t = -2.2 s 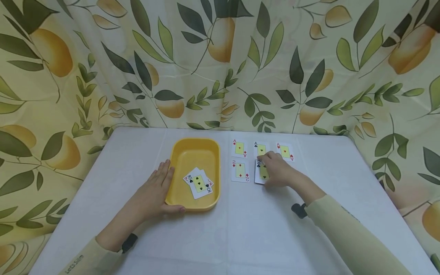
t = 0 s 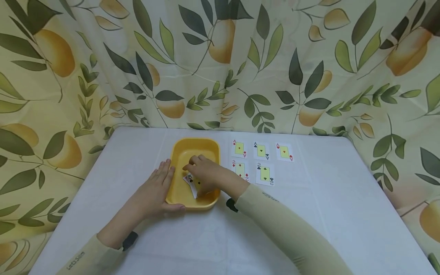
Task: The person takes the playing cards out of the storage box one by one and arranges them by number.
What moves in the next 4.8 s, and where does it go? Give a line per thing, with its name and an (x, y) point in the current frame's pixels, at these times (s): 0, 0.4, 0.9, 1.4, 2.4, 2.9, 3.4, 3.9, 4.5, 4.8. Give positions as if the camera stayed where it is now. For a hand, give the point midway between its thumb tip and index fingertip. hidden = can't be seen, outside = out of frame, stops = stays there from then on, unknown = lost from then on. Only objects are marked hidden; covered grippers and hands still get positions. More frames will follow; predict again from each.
three of spades playing card: (197, 183) (196, 184) (195, 184) (193, 181) (219, 180) (236, 188) (239, 196) (242, 199) stops
right hand: (198, 183) (198, 186) (199, 187) (193, 181) (219, 181) (235, 186) (239, 195) (241, 196) (238, 187) (225, 180)

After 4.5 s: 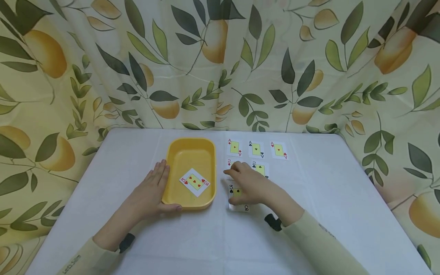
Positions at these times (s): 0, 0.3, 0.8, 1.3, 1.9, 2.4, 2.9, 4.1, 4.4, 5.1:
three of hearts playing card: (195, 182) (195, 182) (195, 182) (194, 184) (193, 186) (194, 190) (190, 185) (230, 178) (238, 180) (255, 186)
right hand: (233, 185) (220, 179) (206, 184) (199, 185) (200, 186) (197, 195) (193, 186) (232, 180) (240, 181) (257, 187)

